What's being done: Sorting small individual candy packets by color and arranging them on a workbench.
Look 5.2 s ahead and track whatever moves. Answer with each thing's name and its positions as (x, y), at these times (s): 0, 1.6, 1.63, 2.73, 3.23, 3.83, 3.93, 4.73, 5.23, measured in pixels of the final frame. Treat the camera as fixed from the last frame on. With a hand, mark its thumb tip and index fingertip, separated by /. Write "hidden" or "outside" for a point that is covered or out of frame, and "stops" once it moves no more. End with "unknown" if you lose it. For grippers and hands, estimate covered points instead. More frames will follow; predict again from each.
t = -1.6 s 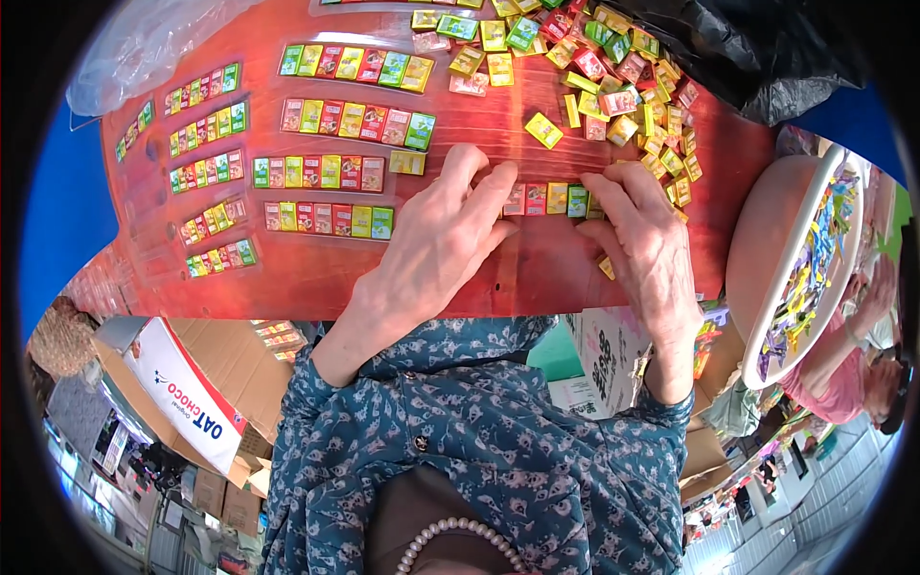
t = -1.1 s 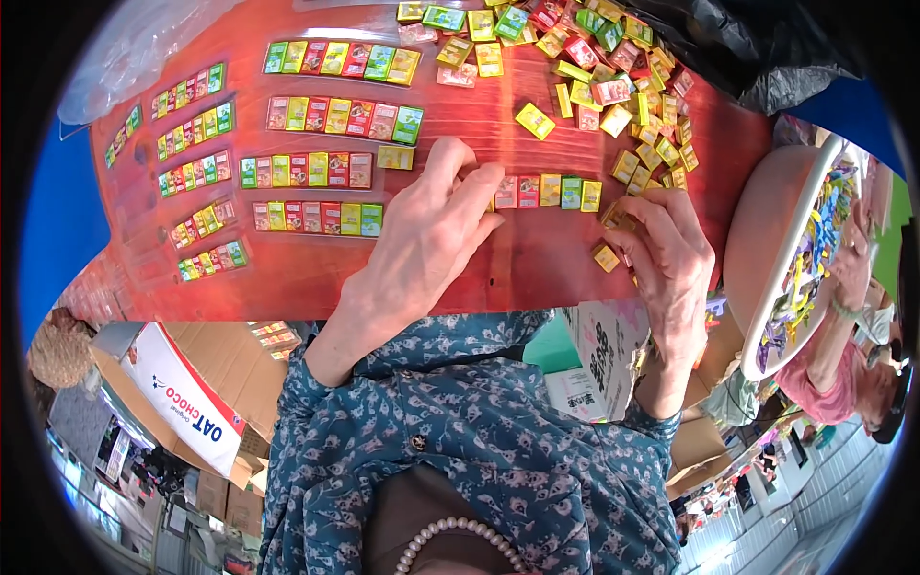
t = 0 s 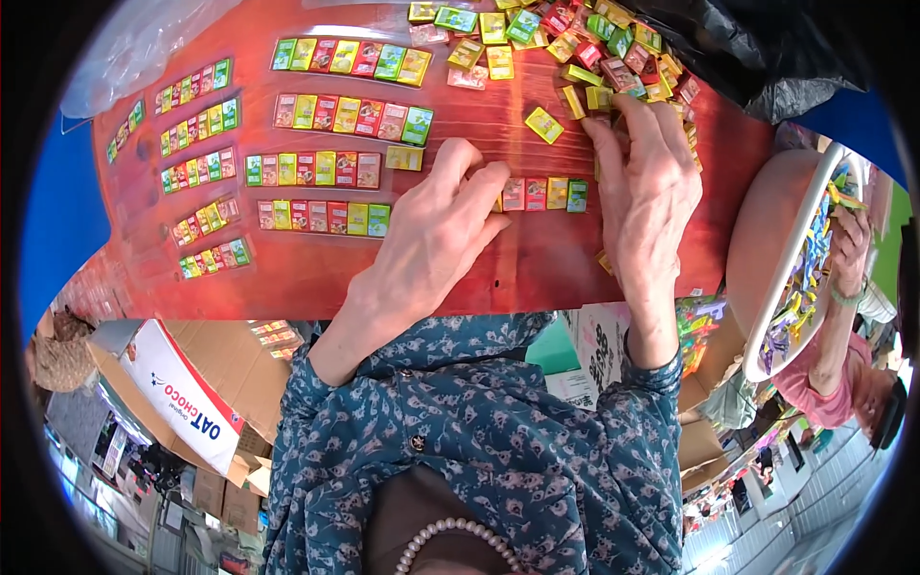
row of colored candy packets: (543, 194) (539, 193) (539, 194) hidden (206, 248) (110, 188) (115, 183) (113, 201) (121, 194)
pink candy packet: hidden (589, 195) (591, 197) hidden hidden hidden hidden hidden (149, 171)
left hand: (493, 220)/(506, 172) (492, 218)/(506, 175) (492, 217)/(507, 176) (523, 223)/(512, 212) (283, 231)/(262, 190) (133, 171)/(126, 157) (140, 167)/(132, 152) (132, 176)/(129, 168) (155, 182)/(132, 161)
right hand: (598, 124)/(615, 108) (592, 212)/(604, 193) (591, 216)/(604, 193) (571, 212)/(566, 173) (332, 193)/(295, 163) (150, 148)/(140, 139) (150, 148)/(141, 137) (144, 156)/(144, 152) (153, 143)/(150, 140)

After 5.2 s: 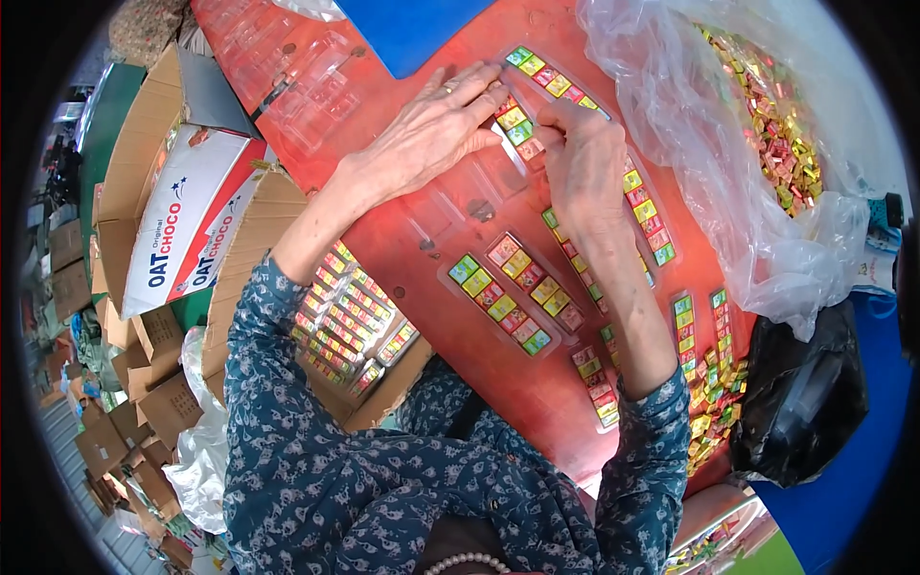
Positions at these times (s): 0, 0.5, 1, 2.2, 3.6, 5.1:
row of colored candy packets: (515, 124) (516, 128) (503, 106) (504, 127) stops
left hand: (497, 142)/(504, 88) (514, 188)/(512, 87) (488, 148)/(462, 74) (496, 151)/(489, 74) (469, 120)/(461, 75) (490, 143)/(477, 68)
right hand: (546, 129)/(546, 120) (535, 139)/(533, 136) (539, 147)/(535, 136) (597, 194)/(603, 180) (663, 448)/(679, 437) (659, 433)/(674, 423)

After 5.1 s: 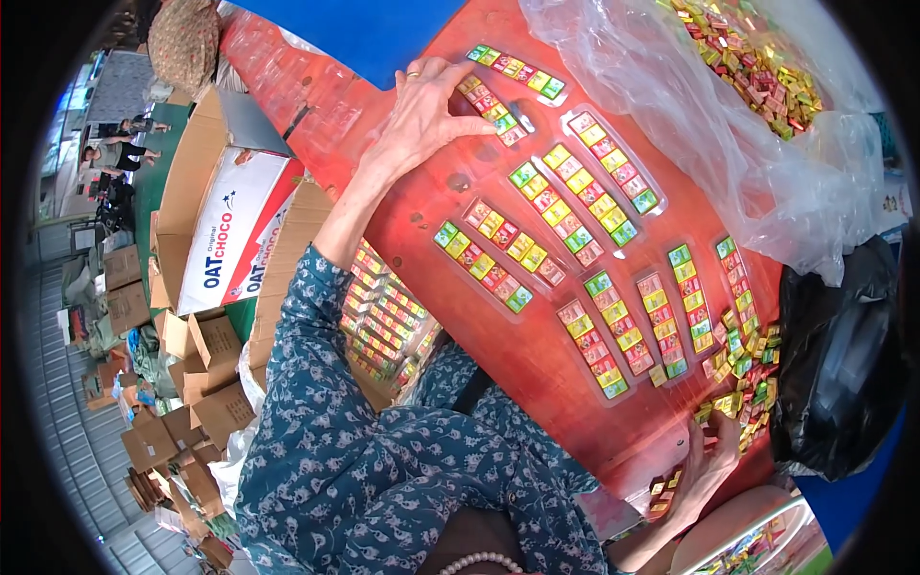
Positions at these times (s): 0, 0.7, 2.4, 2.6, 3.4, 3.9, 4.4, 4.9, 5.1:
left hand: (490, 131)/(469, 65) (456, 105)/(458, 75) (440, 124)/(434, 96) (449, 120)/(444, 91) (466, 114)/(460, 92) (479, 98)/(475, 87) (482, 88)/(482, 77) (477, 85)/(480, 73) (473, 88)/(477, 75)
right hand: (697, 426)/(714, 414) (660, 428)/(681, 415) (759, 398)/(764, 390) (748, 341)/(754, 328) (489, 68)/(491, 64) (507, 52)/(514, 49) (517, 83)/(519, 78) (503, 67)/(507, 62) (499, 70)/(502, 67)

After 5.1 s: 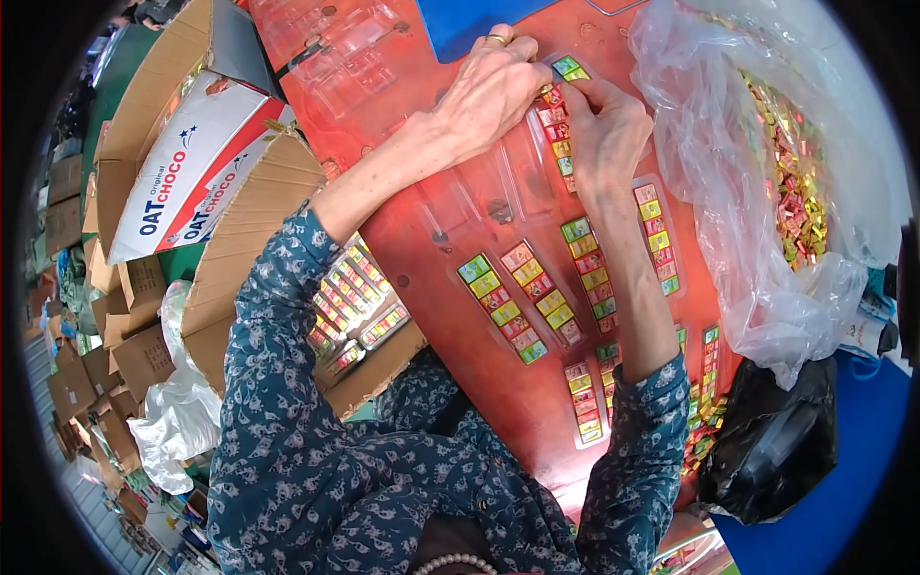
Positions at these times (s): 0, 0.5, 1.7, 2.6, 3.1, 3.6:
left hand: (529, 90)/(539, 79) (522, 87)/(534, 78) (546, 159)/(547, 93) (490, 191)/(497, 149) (500, 296)/(518, 250) (514, 325)/(547, 260)
right hand: (573, 86)/(574, 83) (553, 87)/(560, 90) (647, 201)/(644, 191) (631, 283)/(630, 273) (594, 350)/(604, 338) (567, 301)/(573, 292)

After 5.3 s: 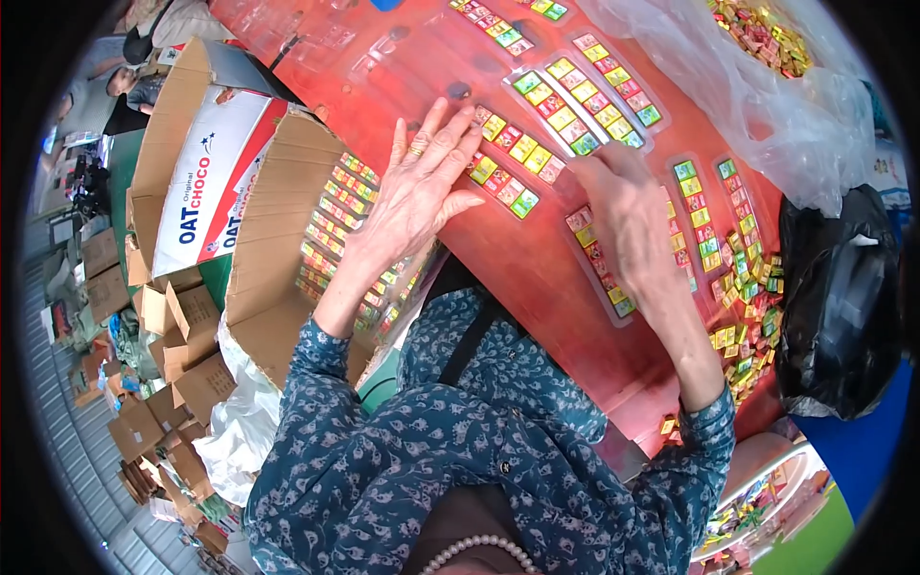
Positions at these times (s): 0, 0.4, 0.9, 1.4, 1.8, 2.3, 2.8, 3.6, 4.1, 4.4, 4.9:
green candy packet: hidden hidden hidden hidden (744, 279) (668, 228) (536, 165) (532, 153) stops
right hand: (589, 190)/(586, 177) (556, 183)/(551, 170) (605, 179)/(593, 154) (793, 331)/(798, 318) (740, 299)/(752, 281) (759, 298)/(763, 275) (560, 159)/(554, 143) (536, 160)/(537, 155) (580, 160)/(583, 149) (534, 206)/(539, 191) (518, 220)/(508, 177)

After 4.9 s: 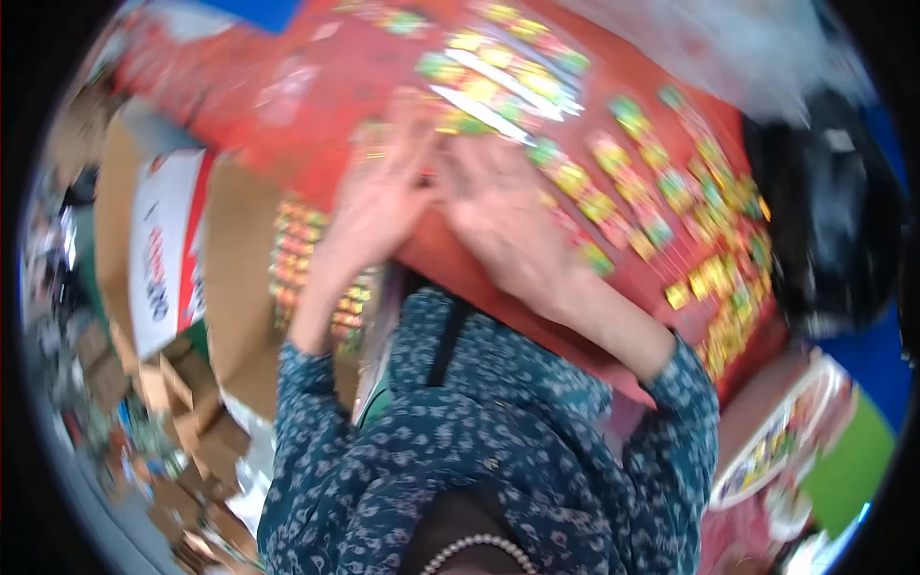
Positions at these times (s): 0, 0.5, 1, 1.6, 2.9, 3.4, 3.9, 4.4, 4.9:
yellow candy packet: (677, 295) (677, 295) (686, 284) (685, 276) (647, 292) hidden hidden hidden hidden
red candy packet: hidden hidden hidden (725, 215) (651, 287) stops
left hand: (431, 195)/(433, 121) (562, 298)/(606, 253) (671, 299)/(691, 250) (661, 285)/(684, 259) (629, 303)/(654, 268) (635, 298)/(656, 272) stops
right hand: (468, 207)/(448, 166) (680, 300)/(698, 274) (699, 301)/(707, 273) (726, 230)/(731, 218) (680, 286)/(686, 273) (733, 248)/(738, 233) (726, 236)/(726, 227) (718, 260)/(725, 246) (689, 284)/(696, 278)

